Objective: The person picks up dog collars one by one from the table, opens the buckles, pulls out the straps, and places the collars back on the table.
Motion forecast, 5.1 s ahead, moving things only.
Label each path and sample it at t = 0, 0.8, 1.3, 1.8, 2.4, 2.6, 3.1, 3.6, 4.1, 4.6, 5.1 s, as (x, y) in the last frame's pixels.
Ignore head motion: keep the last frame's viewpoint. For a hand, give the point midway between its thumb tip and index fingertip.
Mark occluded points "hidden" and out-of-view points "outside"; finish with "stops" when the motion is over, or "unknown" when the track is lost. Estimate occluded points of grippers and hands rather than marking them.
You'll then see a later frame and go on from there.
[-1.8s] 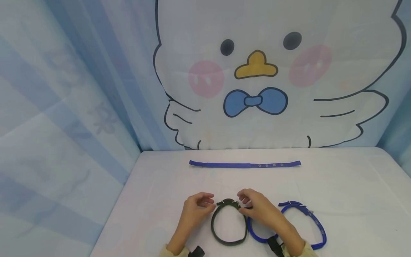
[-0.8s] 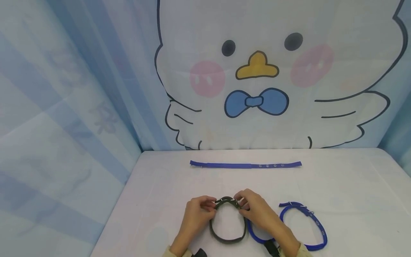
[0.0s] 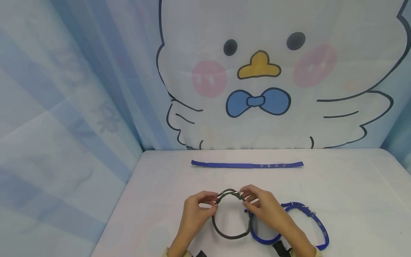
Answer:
dark green dog collar: (231, 238) (237, 233) (239, 231) (240, 232) (244, 235) (246, 235) (248, 237) (251, 239) (251, 235) (253, 239) (248, 233)
left hand: (219, 200) (226, 194) (231, 188) (235, 191) (240, 195) (240, 195) (241, 196) (243, 198) (242, 195) (246, 200) (245, 200)
right hand: (241, 196) (248, 194) (251, 193) (249, 193) (241, 194) (242, 194) (245, 189) (250, 183) (245, 187) (242, 191) (243, 191)

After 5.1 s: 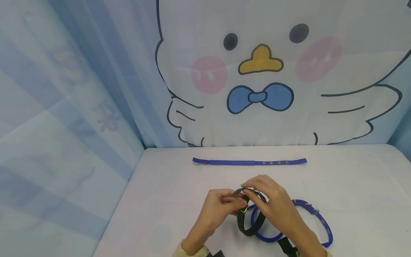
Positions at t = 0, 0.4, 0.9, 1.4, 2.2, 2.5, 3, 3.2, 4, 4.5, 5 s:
dark green dog collar: (249, 232) (246, 235) (247, 232) (245, 226) (247, 227) (248, 228) (245, 228) (244, 228) (248, 224) (246, 220) (249, 214)
left hand: (246, 198) (246, 198) (247, 198) (248, 199) (251, 198) (251, 198) (250, 197) (249, 198) (236, 187) (228, 182) (225, 178)
right hand: (244, 189) (247, 189) (248, 186) (251, 183) (250, 183) (250, 183) (251, 185) (248, 186) (251, 186) (255, 184) (265, 183)

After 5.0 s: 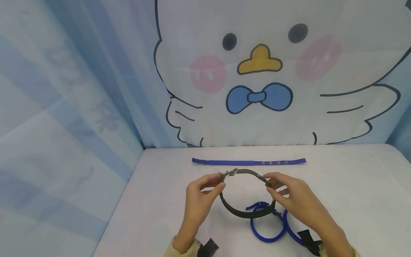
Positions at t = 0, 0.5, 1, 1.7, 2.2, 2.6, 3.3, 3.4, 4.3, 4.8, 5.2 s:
dark green dog collar: (249, 215) (252, 217) (254, 223) (252, 219) (253, 219) (250, 212) (243, 199) (243, 198) (241, 188) (240, 186) (241, 184)
left hand: (225, 178) (220, 176) (223, 176) (224, 175) (220, 172) (215, 169) (199, 163) (198, 163) (186, 165) (178, 166) (176, 166)
right hand: (265, 184) (275, 179) (261, 177) (228, 194) (230, 196) (231, 195) (241, 201) (244, 202) (273, 201) (291, 200) (304, 196)

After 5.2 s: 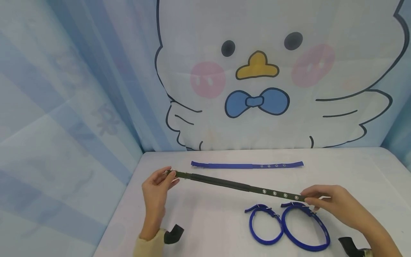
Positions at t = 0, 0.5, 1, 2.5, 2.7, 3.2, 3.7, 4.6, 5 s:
dark green dog collar: (240, 186) (242, 185) (245, 182) (248, 177) stops
left hand: (175, 169) (176, 170) (180, 172) (192, 172) (193, 171) (190, 171) (193, 173) (224, 192) (241, 201)
right hand: (301, 198) (309, 193) (307, 185) (303, 174) (303, 174) (304, 172) (296, 171) (274, 194) (267, 204)

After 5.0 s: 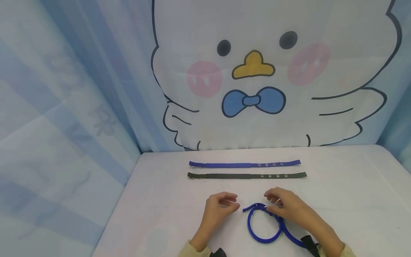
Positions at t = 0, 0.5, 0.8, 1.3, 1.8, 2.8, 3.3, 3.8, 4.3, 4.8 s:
blue dog collar: (265, 241) (264, 242) (264, 242) (259, 235) (258, 233) (248, 230) (249, 237) stops
left hand: (239, 200) (251, 210) (252, 213) (248, 205) (249, 198) (241, 199) (243, 201) (242, 200) (244, 203) (245, 205)
right hand: (265, 202) (266, 211) (266, 211) (263, 203) (261, 200) (244, 196) (245, 197) (248, 192) (248, 194) (249, 189)

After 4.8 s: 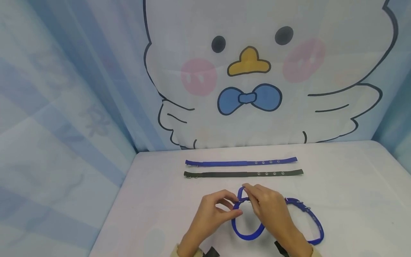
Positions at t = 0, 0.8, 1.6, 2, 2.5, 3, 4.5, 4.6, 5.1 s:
blue dog collar: (248, 237) (246, 234) (253, 238) (247, 232) (245, 230) (244, 229) (245, 225) (245, 223) (243, 220)
left hand: (242, 204) (241, 197) (247, 205) (246, 203) (247, 204) (247, 201) (236, 191) stops

